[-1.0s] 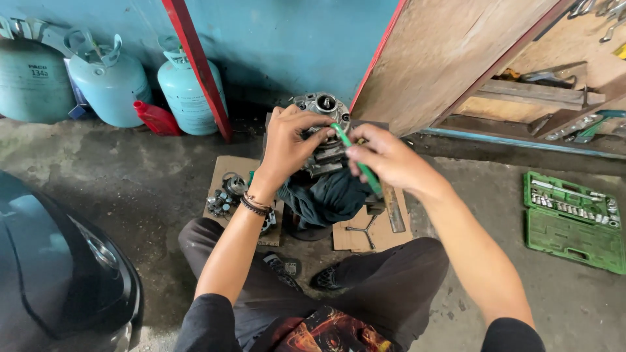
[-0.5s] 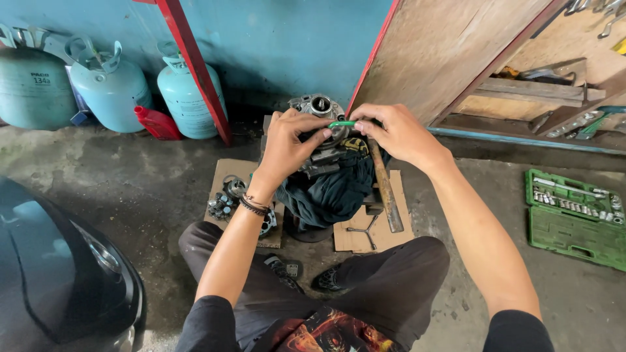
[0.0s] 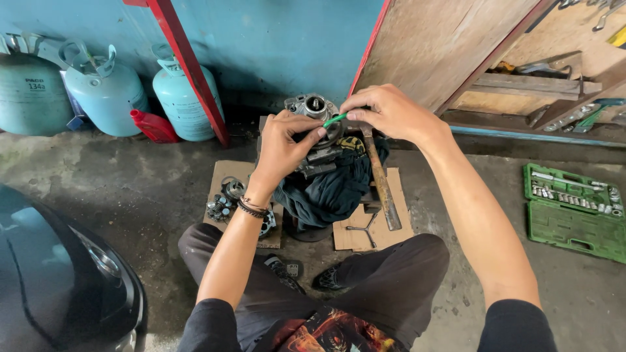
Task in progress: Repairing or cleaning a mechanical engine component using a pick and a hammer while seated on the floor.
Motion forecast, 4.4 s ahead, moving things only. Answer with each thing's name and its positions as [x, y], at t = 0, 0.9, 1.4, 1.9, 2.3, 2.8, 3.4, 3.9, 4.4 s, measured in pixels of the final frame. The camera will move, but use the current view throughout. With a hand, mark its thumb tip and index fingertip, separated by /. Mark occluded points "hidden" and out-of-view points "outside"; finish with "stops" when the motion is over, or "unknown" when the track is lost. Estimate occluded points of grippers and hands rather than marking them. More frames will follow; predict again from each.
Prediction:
green L-shaped socket wrench: [342, 117] [290, 149] [346, 129] [339, 120] [338, 119] [349, 164] [302, 152] [347, 126] [341, 122]
left hand: [324, 130]/[325, 125] [316, 131]/[330, 125] [328, 131]/[331, 118] [324, 129]/[324, 121] [324, 129]/[324, 123] [325, 135]/[328, 128] [317, 139]/[324, 124] [327, 144]/[326, 122] [327, 144]/[326, 122]
right hand: [349, 115]/[341, 116] [301, 136]/[291, 141] [355, 133]/[347, 139] [350, 117]/[338, 119] [349, 117]/[338, 118] [339, 151]/[340, 161] [310, 135]/[296, 137] [356, 129]/[344, 126] [350, 121]/[338, 118]

